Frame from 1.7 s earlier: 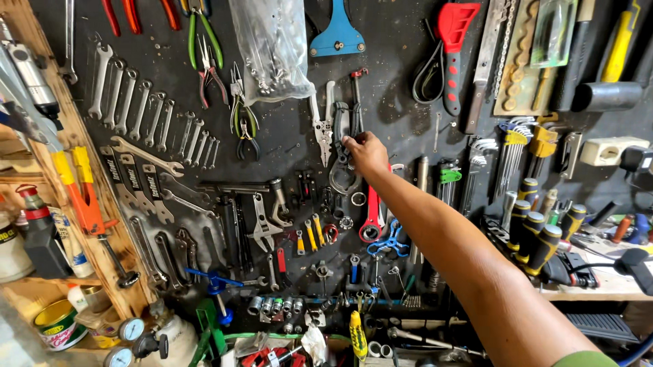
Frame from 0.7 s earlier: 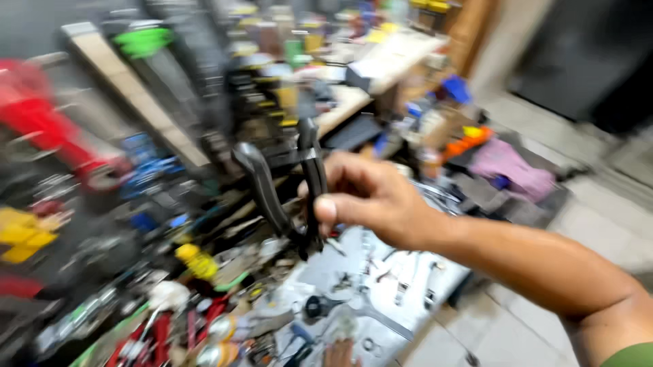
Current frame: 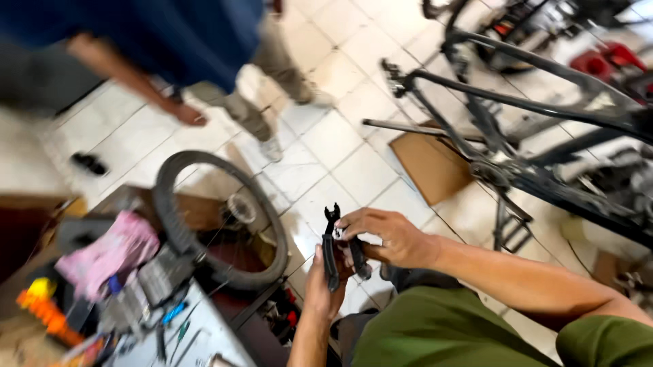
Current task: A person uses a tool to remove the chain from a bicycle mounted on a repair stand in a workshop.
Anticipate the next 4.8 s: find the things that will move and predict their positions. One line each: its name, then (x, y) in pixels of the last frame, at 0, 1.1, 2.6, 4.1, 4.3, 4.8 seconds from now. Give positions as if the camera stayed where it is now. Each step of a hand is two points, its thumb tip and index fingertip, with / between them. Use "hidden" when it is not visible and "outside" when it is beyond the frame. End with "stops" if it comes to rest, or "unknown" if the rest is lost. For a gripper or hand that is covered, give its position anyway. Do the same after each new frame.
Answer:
black chain-link pliers: (340, 245) (414, 191) (451, 201) (449, 164) (448, 163) (453, 168)
metal bicycle chain: hidden (436, 148) (436, 148) (423, 153) stops
left hand: (315, 249)/(348, 247) (409, 194)/(413, 195) (447, 203)/(446, 192) (441, 174)/(438, 165) (438, 177)/(437, 164) (437, 177)/(441, 169)
right hand: (354, 245)/(343, 238) (411, 281)/(414, 280) (453, 200)/(439, 200) (449, 157)/(446, 154) (448, 158)/(445, 155) (453, 163)/(449, 159)

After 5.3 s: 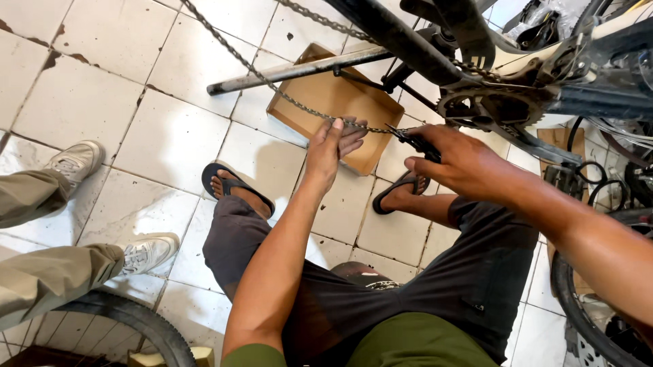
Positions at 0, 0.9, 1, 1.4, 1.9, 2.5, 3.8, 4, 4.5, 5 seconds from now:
black chain-link pliers: (420, 144) (401, 135) (400, 134) (398, 132) (397, 135) (394, 138) (398, 136) (396, 131) (394, 131) (355, 164)
metal bicycle chain: (326, 117) (330, 118) (331, 119) (333, 117) (341, 120) (348, 123) (344, 115) (345, 110) (353, 121) (343, 117)
left hand: (339, 120)/(352, 118) (342, 122)/(352, 117) (343, 122)/(353, 116) (350, 124)/(359, 118) (351, 126)/(361, 119) (358, 136)/(367, 121) (369, 127)/(362, 132) (366, 122)/(362, 121) (345, 121)/(340, 124) (339, 126)/(341, 122)
right hand: (404, 162)/(407, 137) (389, 151)/(390, 140) (384, 145)/(390, 133) (386, 142)/(396, 138) (385, 139)/(400, 145) (388, 144)/(408, 152) (383, 148)/(397, 137) (378, 145)/(397, 138) (392, 147)/(403, 143) (347, 176)/(336, 166)

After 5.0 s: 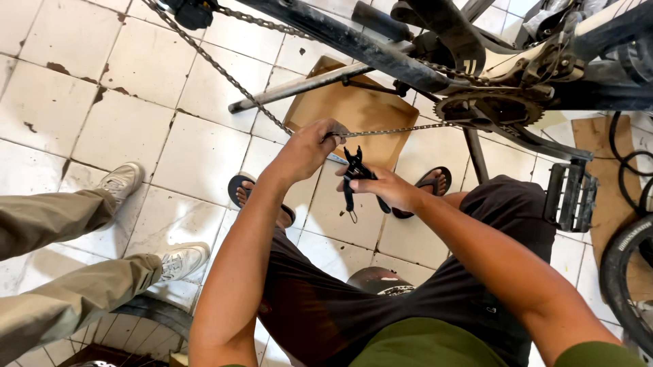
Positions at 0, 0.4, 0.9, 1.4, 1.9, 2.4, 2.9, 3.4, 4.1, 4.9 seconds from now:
black chain-link pliers: (358, 175) (357, 163) (368, 152) (371, 148) (370, 145) (370, 144) (368, 146) (363, 151) (367, 149) (368, 153)
metal bicycle chain: (337, 135) (331, 131) (341, 125) (342, 126) (343, 125) (350, 119) (349, 123) (348, 130) (351, 133) (355, 130)
left hand: (339, 141)/(342, 136) (342, 136)/(349, 131) (351, 129)/(358, 124) (351, 132)/(358, 125) (353, 130)/(360, 124) (355, 124)/(363, 120) (347, 125)/(358, 119) (342, 138)/(353, 129) (351, 140)/(351, 138) (346, 142)/(366, 120)
right hand: (350, 188)/(341, 178) (348, 173)/(341, 166) (356, 165)/(353, 162) (354, 164)/(358, 164) (353, 162)/(357, 162) (355, 158)/(349, 154) (358, 154)/(355, 156) (359, 160)/(342, 159) (363, 160)/(355, 163) (362, 158)/(357, 167)

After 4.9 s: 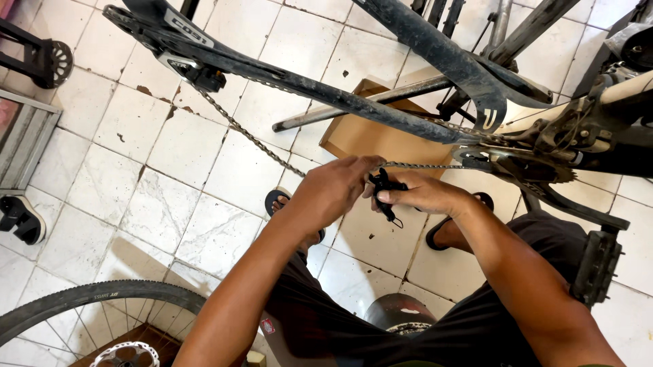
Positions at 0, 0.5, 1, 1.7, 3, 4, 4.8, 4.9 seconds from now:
metal bicycle chain: (367, 166) (369, 168) (370, 169) (361, 169) (364, 178) (360, 175) (367, 188) (367, 185)
left hand: (358, 177)/(380, 156) (365, 175)/(383, 161) (366, 178)/(382, 161) (358, 172)/(366, 166) (360, 188)/(370, 175) (366, 179)/(368, 173) (366, 189)/(364, 188) (367, 188)/(364, 187)
right hand: (375, 194)/(372, 200) (376, 195)/(368, 195) (376, 211)/(369, 203) (367, 200)/(366, 193) (375, 206)/(372, 208) (369, 203)/(367, 203) (379, 210)/(379, 197) (374, 213)/(372, 200)

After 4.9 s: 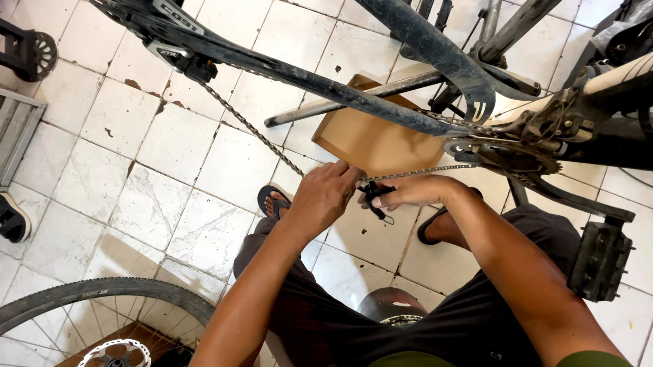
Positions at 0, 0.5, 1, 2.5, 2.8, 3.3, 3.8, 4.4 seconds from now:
black chain-link pliers: (374, 194) (369, 192) (371, 192) (372, 200) (376, 199) (379, 200) (370, 217) (415, 267)
metal bicycle chain: (358, 180) (337, 182) (336, 178) (366, 170) (373, 169) (399, 164) (402, 169) (455, 226)
left hand: (358, 183)/(356, 183) (361, 176)/(363, 172) (353, 173)/(354, 168) (367, 179)/(363, 181) (368, 177)/(364, 179) (378, 176)/(375, 175) (382, 180)/(383, 177) (384, 157)/(381, 154)
right hand: (365, 208)/(363, 196) (365, 204)/(358, 195) (363, 204)/(356, 198) (367, 211)/(361, 210) (368, 210)/(360, 205) (369, 209)/(360, 201) (361, 219)/(350, 219) (404, 261)/(395, 261)

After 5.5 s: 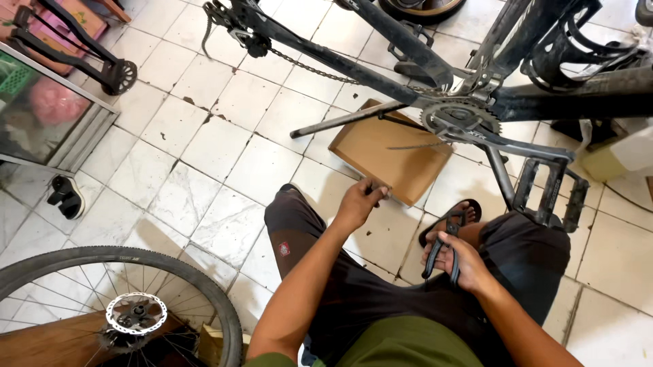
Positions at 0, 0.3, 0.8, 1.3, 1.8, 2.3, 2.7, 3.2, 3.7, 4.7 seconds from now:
black chain-link pliers: (445, 248) (442, 240) (418, 238) (408, 231) (417, 229) (396, 201) (368, 182) (359, 184) (359, 153) (362, 171)
metal bicycle chain: (321, 73) (321, 73) (321, 73) (321, 73) (258, 61) (259, 81) (232, 96) (226, 104) (204, 90) (195, 84)
left hand: (385, 185)/(384, 187) (408, 224)/(406, 225) (400, 230)/(397, 231) (363, 189)/(362, 186) (329, 126)/(331, 130) (326, 145)/(335, 143) (326, 147)/(336, 143) (330, 151)/(338, 148) (340, 151)/(341, 153) (336, 147)/(339, 151)
right hand: (436, 231)/(425, 232) (433, 229)/(430, 234) (402, 239)/(405, 235) (393, 223)/(393, 225) (406, 221)/(403, 226) (379, 197)/(382, 199) (352, 177)/(353, 178) (343, 171)/(352, 176) (341, 148)/(345, 151) (346, 169)/(348, 172)

